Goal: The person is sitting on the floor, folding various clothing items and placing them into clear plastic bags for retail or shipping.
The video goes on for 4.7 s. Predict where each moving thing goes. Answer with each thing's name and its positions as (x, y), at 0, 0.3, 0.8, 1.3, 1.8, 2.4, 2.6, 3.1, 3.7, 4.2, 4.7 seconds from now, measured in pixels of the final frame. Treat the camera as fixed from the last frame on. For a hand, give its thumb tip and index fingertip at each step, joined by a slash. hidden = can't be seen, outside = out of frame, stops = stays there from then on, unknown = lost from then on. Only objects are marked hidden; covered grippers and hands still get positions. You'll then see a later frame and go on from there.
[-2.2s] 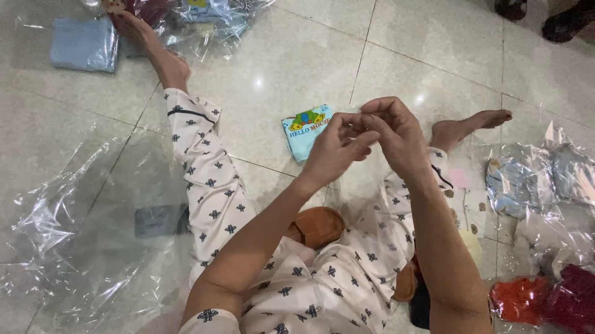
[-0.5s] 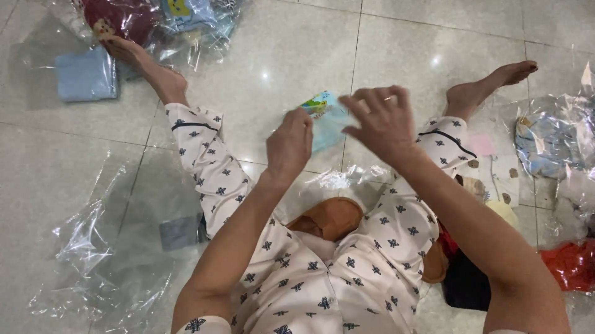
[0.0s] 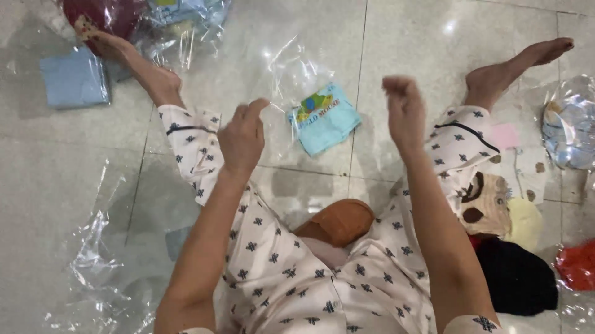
light blue Hello Mouse garment: (324, 119) (324, 119) (324, 119) (332, 116) (373, 170) (314, 133) (302, 117) (295, 119) (295, 119) (293, 124) (307, 128)
clear plastic bag: (297, 107) (299, 125) (298, 129) (294, 103) (285, 109) (314, 147) (308, 146) (316, 154) (304, 151) (304, 161) (317, 162)
left hand: (259, 114)/(270, 100) (285, 127)/(287, 117) (271, 109)/(270, 99) (280, 112)/(278, 101) (321, 129)/(319, 114) (364, 181)/(362, 170) (361, 185)/(364, 168) (282, 164)/(252, 158) (248, 164)/(236, 156) (253, 166)/(246, 157) (283, 196)/(290, 171)
right hand: (391, 94)/(386, 83) (328, 136)/(344, 129) (357, 116)/(355, 108) (337, 117)/(360, 116) (381, 182)/(374, 173) (323, 133)/(315, 129) (337, 129)/(323, 136) (388, 156)/(393, 156) (373, 183)/(357, 154) (345, 180)/(349, 157) (373, 172)/(364, 164)

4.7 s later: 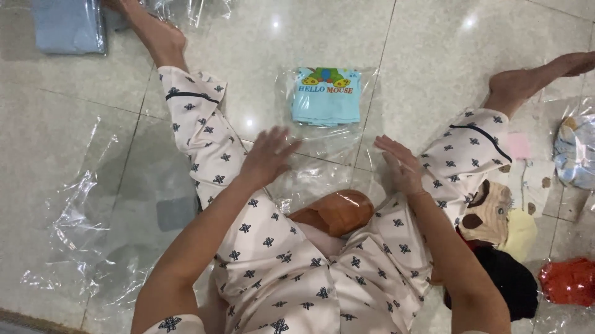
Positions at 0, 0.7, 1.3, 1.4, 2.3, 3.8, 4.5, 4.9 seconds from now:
light blue Hello Mouse garment: (326, 96) (328, 120) (326, 122) (324, 121) (329, 117) hidden hidden hidden
black shorts: (507, 283) (507, 283) (507, 283) (507, 283) (507, 283) (507, 283) (507, 283) (517, 305)
left hand: (288, 166)/(299, 141) (277, 137)/(288, 148) (278, 144)/(285, 154) (279, 143)/(286, 153) (296, 125)/(289, 105) (213, 95)/(195, 86) (298, 166)/(291, 155) (320, 176)/(319, 166)
right hand: (385, 152)/(376, 143) (379, 136)/(373, 140) (379, 133)/(389, 125) (375, 129)/(386, 115) (326, 120)/(330, 99) (444, 130)/(452, 117) (483, 256)/(520, 252) (545, 307)/(555, 291)

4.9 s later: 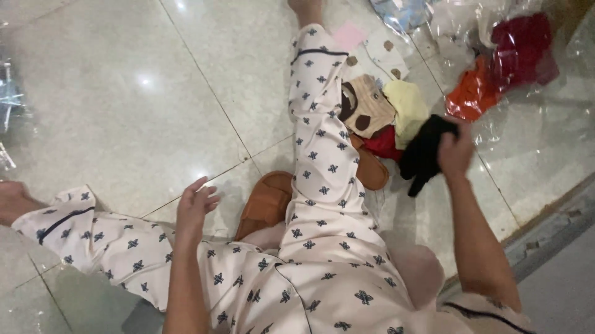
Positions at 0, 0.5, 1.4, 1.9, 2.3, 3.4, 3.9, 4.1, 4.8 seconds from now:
black shorts: (427, 153) (259, 151) (191, 190) (162, 188) (165, 170) (140, 141) (174, 81) (189, 128) (195, 127)
left hand: (205, 188)/(203, 179) (216, 152)/(224, 136) (133, 224)/(127, 197) (114, 208)/(71, 217) (82, 201)/(45, 200) (167, 173)/(139, 157) (95, 148)/(136, 122) (170, 159)/(162, 168) (224, 170)/(201, 155)
right hand: (448, 137)/(443, 119) (328, 133)/(323, 102) (220, 138)/(213, 129) (215, 129)/(213, 123) (169, 94)/(168, 80) (158, 165)/(153, 118) (177, 166)/(149, 157) (214, 189)/(198, 176) (203, 129)/(199, 95)

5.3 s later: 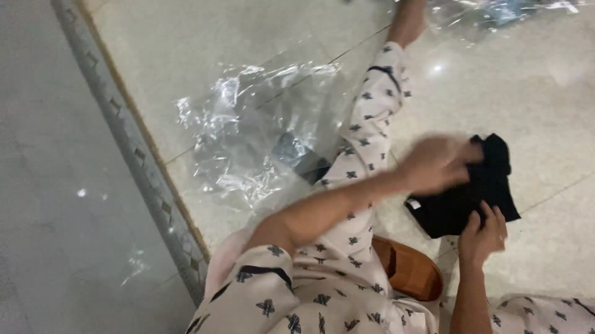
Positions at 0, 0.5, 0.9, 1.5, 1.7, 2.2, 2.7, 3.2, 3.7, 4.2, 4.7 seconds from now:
clear plastic bag: hidden hidden (276, 121) (317, 154) (379, 152) (451, 185) (487, 204) (557, 246) (552, 314) (558, 269) (573, 231)
pile of clear plastic bags: (256, 135) (256, 135) (259, 134) (263, 150) (270, 156) (280, 142) (277, 135) (391, 168) stops
left hand: (455, 175)/(466, 154) (274, 92)/(263, 64) (270, 81)/(271, 83) (316, 125)/(319, 121) (294, 86)/(304, 88) (303, 142)/(300, 129) (233, 153)/(240, 139) (371, 119)/(377, 102) (507, 198)/(499, 203) (521, 145)/(514, 149) (509, 157)/(511, 146)
right hand: (473, 215)/(481, 205) (472, 228)/(469, 217) (472, 204)/(467, 194) (375, 139)/(371, 135) (469, 138)/(466, 140) (568, 231)/(559, 231) (558, 274)/(555, 270) outside outside outside outside

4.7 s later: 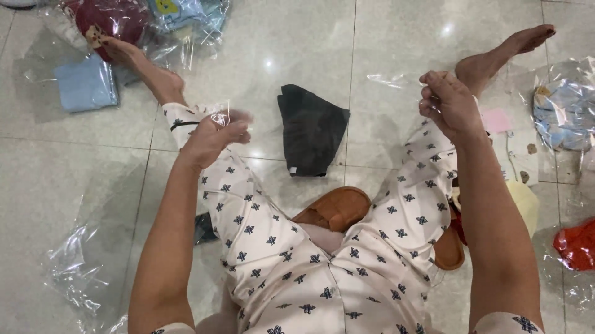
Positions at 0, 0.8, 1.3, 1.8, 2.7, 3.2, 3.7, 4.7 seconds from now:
clear plastic bag: (330, 121) (348, 130) (378, 134) (409, 124) (376, 115) (358, 105) (387, 137) (312, 164)
left hand: (242, 123)/(243, 112) (358, 119)/(351, 116) (392, 128)/(390, 126) (425, 88)/(399, 32) (380, 114)/(380, 90) (382, 136)/(374, 101) (383, 145)/(373, 133) (300, 132)/(305, 125)
right hand: (431, 74)/(425, 80) (384, 103)/(385, 105) (422, 100)/(423, 107) (454, 86)/(450, 84) (366, 125)/(371, 121) (388, 116)/(381, 116) (435, 106)/(432, 107) (347, 150)/(356, 132)

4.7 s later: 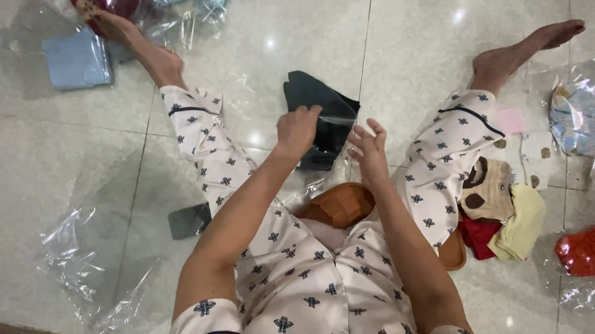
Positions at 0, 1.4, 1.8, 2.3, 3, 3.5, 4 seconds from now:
black shorts: (322, 118) (411, 159) (381, 179) (349, 194) (349, 135) (345, 155) (355, 156)
clear plastic bag: (321, 153) (286, 104) (284, 101) (312, 113) (345, 141) (347, 154) (358, 156)
left hand: (310, 119)/(315, 112) (308, 97)/(310, 93) (322, 121)/(330, 104) (354, 133)/(354, 124) (362, 169)/(369, 160) (359, 182)/(366, 167) (304, 149)/(293, 151)
right hand: (359, 140)/(368, 121) (438, 170)/(441, 161) (405, 171)/(414, 159) (358, 173)/(362, 150) (365, 146)/(365, 148) (334, 185)/(344, 176) (364, 171)/(357, 171)

